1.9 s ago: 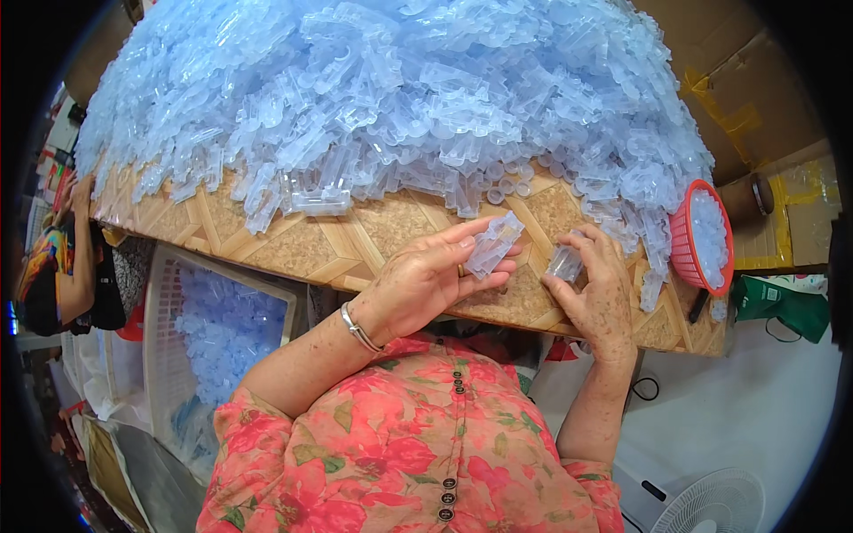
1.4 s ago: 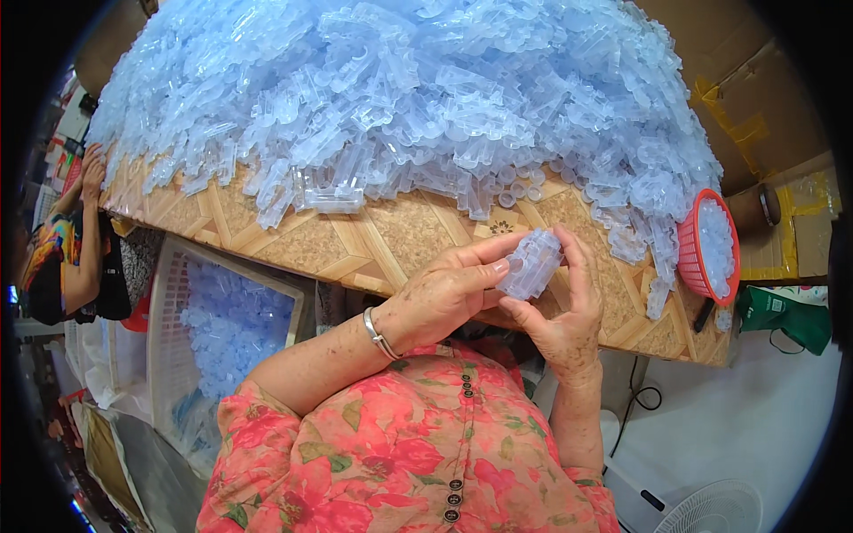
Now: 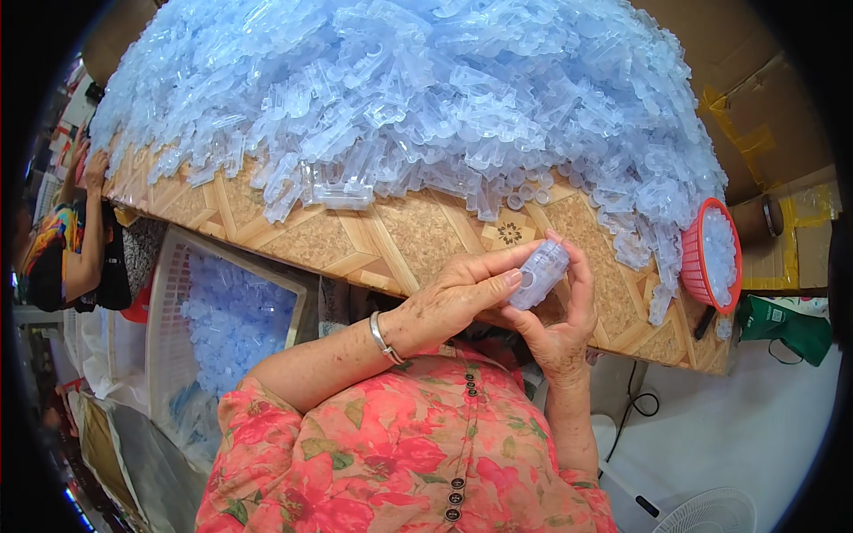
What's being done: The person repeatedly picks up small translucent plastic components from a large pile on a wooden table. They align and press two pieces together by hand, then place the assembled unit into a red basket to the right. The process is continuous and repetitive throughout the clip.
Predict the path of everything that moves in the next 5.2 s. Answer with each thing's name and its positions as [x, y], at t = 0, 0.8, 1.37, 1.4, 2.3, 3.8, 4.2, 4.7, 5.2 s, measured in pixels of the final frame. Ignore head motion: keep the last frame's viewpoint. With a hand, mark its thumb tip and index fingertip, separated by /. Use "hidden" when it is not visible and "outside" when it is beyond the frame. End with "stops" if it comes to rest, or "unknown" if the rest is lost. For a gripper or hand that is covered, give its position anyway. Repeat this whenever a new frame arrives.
translucent plastic shell half: [542, 274] [540, 272] [537, 273] [538, 272] [524, 276] [528, 273] [528, 277] [529, 275] [534, 272]
small round plastic cap: [542, 197] [542, 197] [542, 197] [542, 197] [542, 197] [571, 243] [523, 273] [526, 270] hidden
left hand: [522, 269]/[540, 240] [523, 274]/[540, 240] [524, 280]/[542, 240] [524, 281]/[541, 239] [507, 290]/[521, 253] [512, 294]/[523, 254] [512, 292]/[522, 255] [514, 290]/[524, 250] [534, 276]/[547, 251]
right hand: [498, 309]/[561, 240] [495, 306]/[560, 240] [492, 299]/[556, 243] [493, 300]/[555, 243] [527, 293]/[543, 263] [573, 256]/[581, 241] [532, 290]/[542, 267] [527, 285]/[540, 260] [541, 267]/[541, 264]

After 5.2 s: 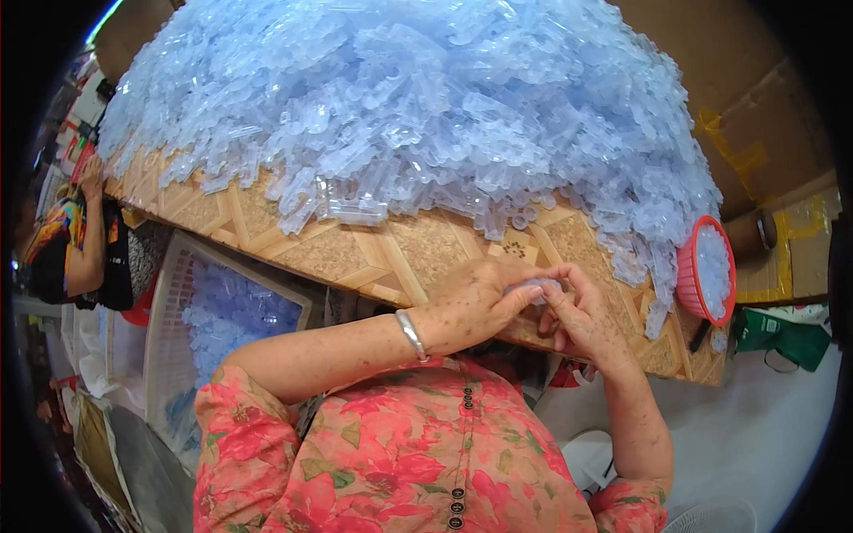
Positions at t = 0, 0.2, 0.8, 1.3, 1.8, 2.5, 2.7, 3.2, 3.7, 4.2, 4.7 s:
translucent plastic shell half: [536, 289] [546, 293] [549, 293] [280, 310] hidden hidden hidden hidden hidden hidden hidden
translucent plastic shell half: [537, 289] [547, 293] [550, 293] [282, 309] hidden hidden hidden hidden hidden hidden hidden
translucent plastic shell half: hidden hidden hidden hidden hidden [246, 187] [284, 196] [510, 285] stops
left hand: [537, 293]/[550, 270] [538, 288]/[552, 277] [539, 294]/[551, 277] [269, 318]/[266, 290] [311, 204]/[286, 181] [230, 190]/[231, 187] [265, 198]/[266, 194] [499, 273]/[517, 236] [491, 313]/[508, 242] [477, 326]/[496, 247] [499, 310]/[510, 241]
right hand: [543, 285]/[543, 283] [543, 282]/[541, 284] [540, 280]/[541, 282] [551, 284]/[545, 267] [555, 290]/[544, 278] [562, 292]/[548, 284] [563, 293]/[549, 285] [522, 349]/[512, 324] outside outside [555, 296]/[556, 289]

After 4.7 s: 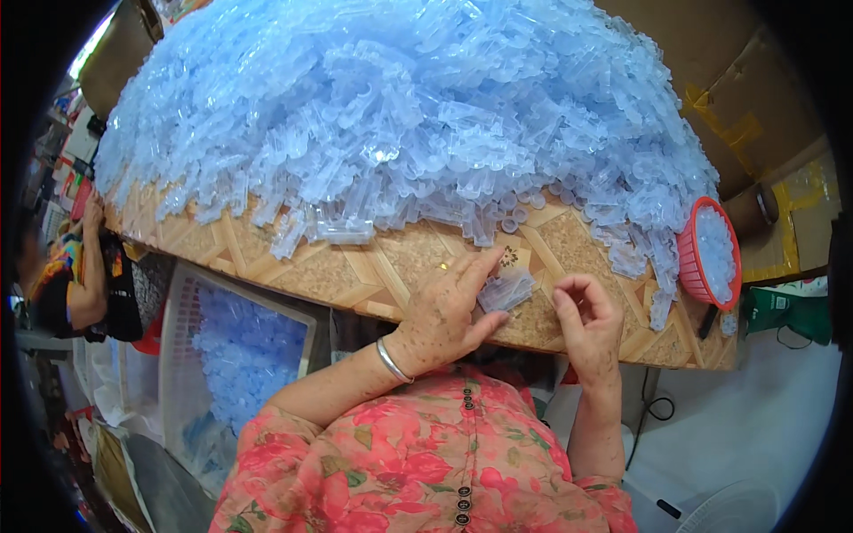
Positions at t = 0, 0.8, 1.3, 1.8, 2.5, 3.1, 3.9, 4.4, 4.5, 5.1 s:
translucent plastic shell half: [505, 290] [510, 286] [512, 287] [507, 288] [501, 284] [514, 280] [512, 287] [521, 289] stops
translucent plastic shell half: [628, 260] [628, 260] [625, 258] [605, 278] [574, 274] [534, 278] [522, 286] [527, 288] stops
left hand: [496, 316]/[500, 245] [491, 315]/[495, 258] [489, 314]/[495, 257] [490, 314]/[488, 272] [493, 314]/[488, 271] [510, 303]/[503, 262] [509, 300]/[519, 265] [501, 285]/[518, 256] [504, 288]/[520, 256] [509, 297]/[525, 261]
right hand: [552, 296]/[552, 288] [539, 255]/[542, 231] [612, 270]/[622, 255] [604, 299]/[613, 289] [564, 305]/[587, 246] [496, 311]/[548, 253] [490, 325]/[540, 257] [503, 317]/[545, 258] [503, 317]/[543, 257] [499, 322]/[542, 261]

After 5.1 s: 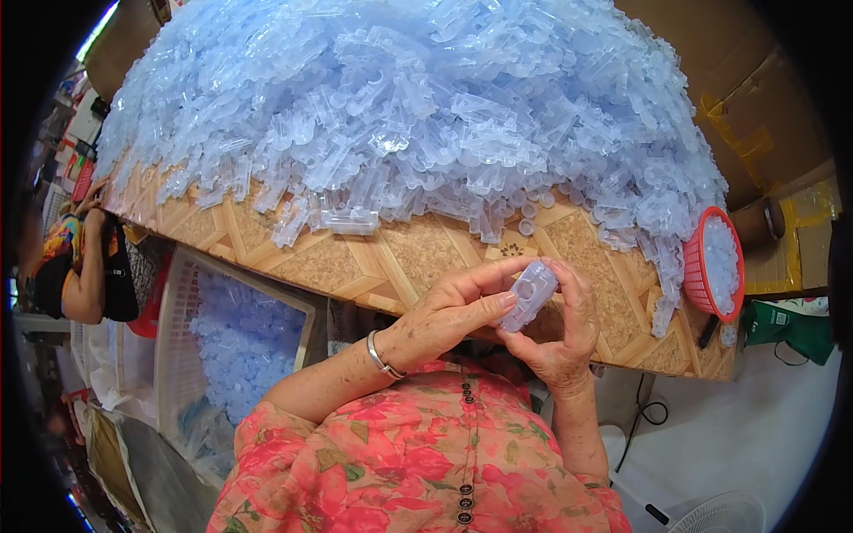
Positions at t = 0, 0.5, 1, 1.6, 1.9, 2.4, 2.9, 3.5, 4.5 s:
small round plastic cap: [526, 227] [526, 227] [526, 227] [526, 227] [526, 227] [526, 227] [526, 227] [526, 227] [583, 282]
left hand: [514, 297]/[532, 260] [515, 303]/[533, 262] [518, 317]/[533, 262] [508, 306]/[517, 270] [509, 304]/[516, 269] [527, 305]/[525, 250] [523, 309]/[535, 264] [510, 301]/[521, 271] [510, 306]/[519, 268]
right hand: [501, 320]/[549, 262] [501, 319]/[550, 262] [516, 311]/[557, 263] [528, 310]/[544, 281] [530, 308]/[543, 279] [505, 306]/[566, 257] [524, 312]/[564, 259] [534, 301]/[541, 274] [581, 295]/[583, 275]

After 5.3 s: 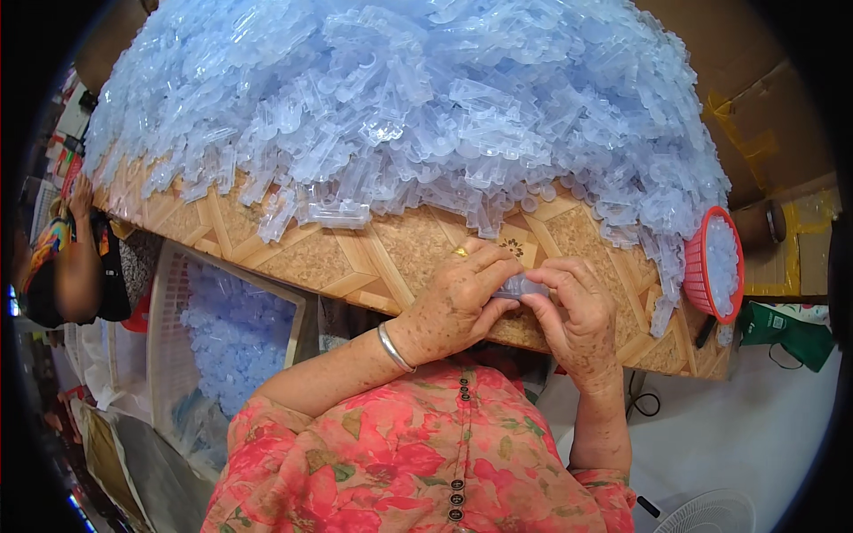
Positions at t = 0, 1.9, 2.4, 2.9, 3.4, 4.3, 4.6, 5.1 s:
translucent plastic shell half: [276, 220] [276, 220] [276, 220] [273, 215] [482, 270] [528, 281] [523, 280] [514, 267]
translucent plastic shell half: hidden hidden hidden hidden hidden [610, 238] [605, 251] [596, 286]
left hand: [511, 301]/[521, 266] [530, 288]/[536, 268] [238, 296]/[223, 277] [278, 235]/[261, 224] [459, 291]/[454, 268] [507, 292]/[519, 249] [505, 291]/[508, 259] [504, 286]/[495, 253]
right hand: [527, 297]/[535, 276] [533, 276]/[529, 272] [538, 283]/[528, 269] [537, 289]/[528, 272] [543, 291]/[535, 273] [609, 269]/[628, 252] [605, 275]/[619, 265] [601, 303]/[608, 288]

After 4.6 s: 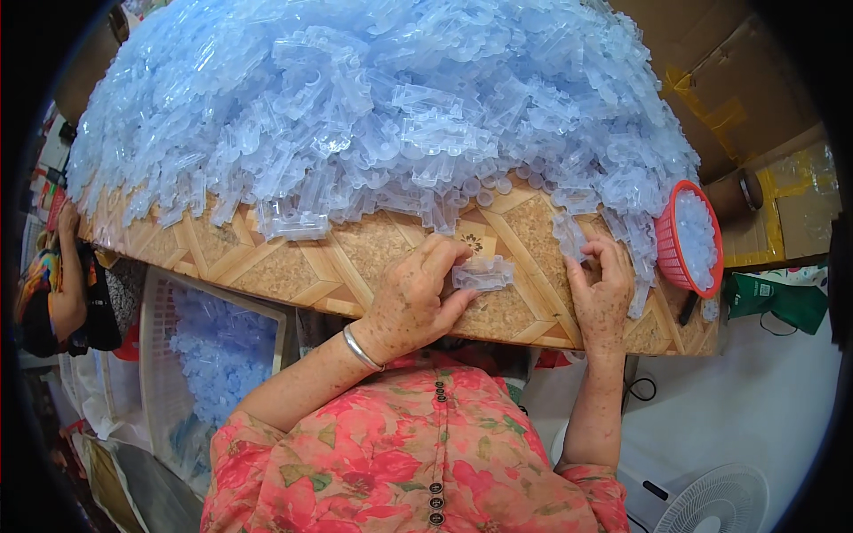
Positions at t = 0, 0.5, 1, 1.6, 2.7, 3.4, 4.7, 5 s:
translucent plastic shell half: [482, 274] [472, 262] [471, 260] [472, 264] [478, 269] [475, 270] [485, 277] [482, 274]
translucent plastic shell half: [570, 239] [562, 274] [550, 275] [544, 267] [603, 272] [571, 275] [546, 258] [542, 259]
right hand: [573, 263]/[585, 250] [569, 290]/[574, 274] [567, 269]/[572, 262] [528, 285]/[567, 245] [623, 274]/[596, 270] [578, 295]/[591, 267] [553, 281]/[579, 248] [547, 288]/[570, 263]

